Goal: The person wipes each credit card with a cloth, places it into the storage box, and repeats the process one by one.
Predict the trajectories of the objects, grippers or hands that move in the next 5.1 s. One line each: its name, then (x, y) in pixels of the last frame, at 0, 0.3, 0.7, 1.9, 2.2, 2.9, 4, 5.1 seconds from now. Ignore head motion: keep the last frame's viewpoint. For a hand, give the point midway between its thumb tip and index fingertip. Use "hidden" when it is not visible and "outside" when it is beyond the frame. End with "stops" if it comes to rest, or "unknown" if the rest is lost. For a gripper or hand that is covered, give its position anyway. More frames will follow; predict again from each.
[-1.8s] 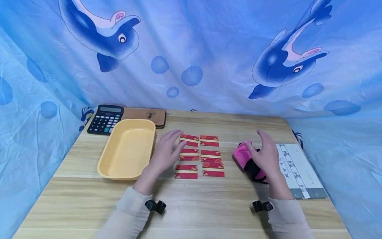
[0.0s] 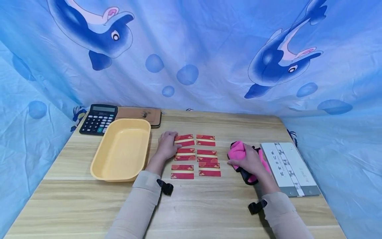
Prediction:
pink and black cloth: (245, 160) (244, 160) (244, 161) (238, 147) (229, 144) (225, 143) (224, 141) (242, 145)
red card with gold stripe: (185, 140) (182, 139) (184, 138) (208, 135) (209, 137) (208, 136) (207, 135) (199, 133)
left hand: (176, 139) (175, 138) (176, 136) (194, 133) (199, 137) (198, 137) (197, 135) (184, 134)
right hand: (232, 154) (231, 153) (231, 157) (228, 137) (219, 136) (216, 136) (216, 133) (236, 134)

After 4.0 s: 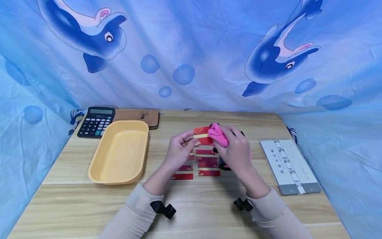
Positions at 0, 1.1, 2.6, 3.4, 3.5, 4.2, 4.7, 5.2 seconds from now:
pink and black cloth: (220, 141) (238, 144) (208, 140) (218, 137) (213, 138) (216, 137) (229, 136) (237, 139)
red card with gold stripe: (204, 135) (195, 134) (213, 126) (204, 131) (203, 130) (202, 132) (199, 130) (176, 122)
left hand: (194, 136) (181, 134) (197, 136) (193, 134) (195, 134) (192, 135) (182, 132) (160, 124)
right hand: (213, 133) (233, 133) (199, 135) (211, 130) (206, 131) (209, 130) (223, 129) (233, 130)

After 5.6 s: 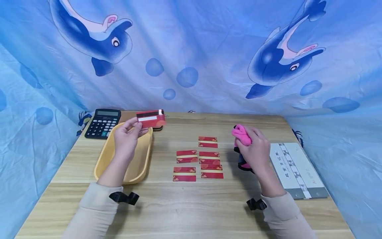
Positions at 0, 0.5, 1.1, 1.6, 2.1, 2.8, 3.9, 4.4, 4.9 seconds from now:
pink and black cloth: (242, 141) (242, 142) (240, 143) (242, 143) (242, 144) (244, 146) (249, 148) stops
red card with gold stripe: (151, 119) (134, 125) (137, 137) (137, 141) stops
left hand: (136, 120) (118, 126) (123, 137) (122, 133) (158, 127) (189, 135) (201, 140) (201, 141) (197, 136)
right hand: (238, 132) (236, 133) (234, 133) (237, 134) (235, 137) (239, 139) (244, 140) stops

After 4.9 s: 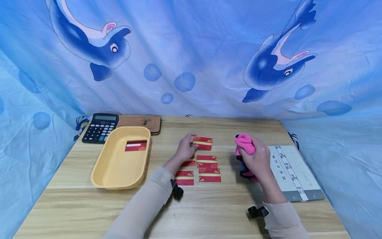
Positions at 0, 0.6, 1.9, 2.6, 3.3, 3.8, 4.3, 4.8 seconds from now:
pink and black cloth: (245, 150) (238, 149) (209, 145) (223, 141) (208, 143) (225, 141) (236, 143) (238, 145)
red card with gold stripe: (202, 143) (203, 136) (213, 129) (206, 133) (217, 131) (206, 135) (201, 130) (198, 131)
left hand: (195, 139) (192, 134) (199, 136) (196, 134) (201, 135) (193, 134) (188, 130) (187, 132)
right hand: (240, 142) (231, 138) (201, 137) (216, 132) (200, 138) (219, 134) (231, 134) (232, 135)

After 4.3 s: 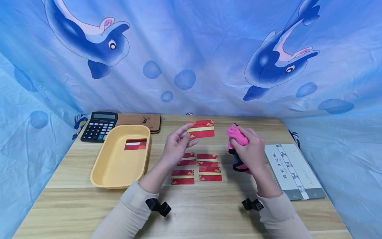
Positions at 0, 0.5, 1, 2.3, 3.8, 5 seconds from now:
pink and black cloth: (238, 142) (239, 144) (232, 144) (214, 140) (226, 140) (241, 143)
red card with gold stripe: (201, 129) (198, 130) (198, 133) (204, 134) (198, 133) (137, 129)
left hand: (188, 128) (187, 131) (186, 132) (196, 134) (184, 133) (121, 130)
right hand: (232, 132) (233, 134) (227, 135) (207, 134) (219, 132) (236, 134)

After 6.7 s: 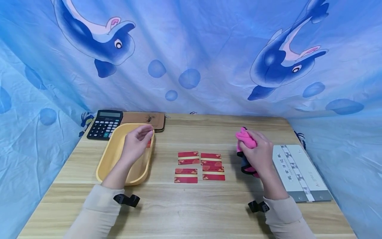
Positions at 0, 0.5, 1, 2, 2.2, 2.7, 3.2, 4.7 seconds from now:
pink and black cloth: (246, 145) (246, 145) (245, 146) (245, 146) (244, 146) (243, 145) (240, 144) (212, 144)
red card with gold stripe: (189, 158) (189, 158) (189, 158) (187, 158) (186, 157) (187, 151) (196, 139) (219, 130)
left hand: (149, 130) (173, 140) (183, 150) (179, 157) (179, 156) (178, 148) (185, 139) (202, 137)
right hand: (242, 136) (242, 136) (241, 136) (240, 138) (240, 138) (241, 137) (236, 135) (205, 137)

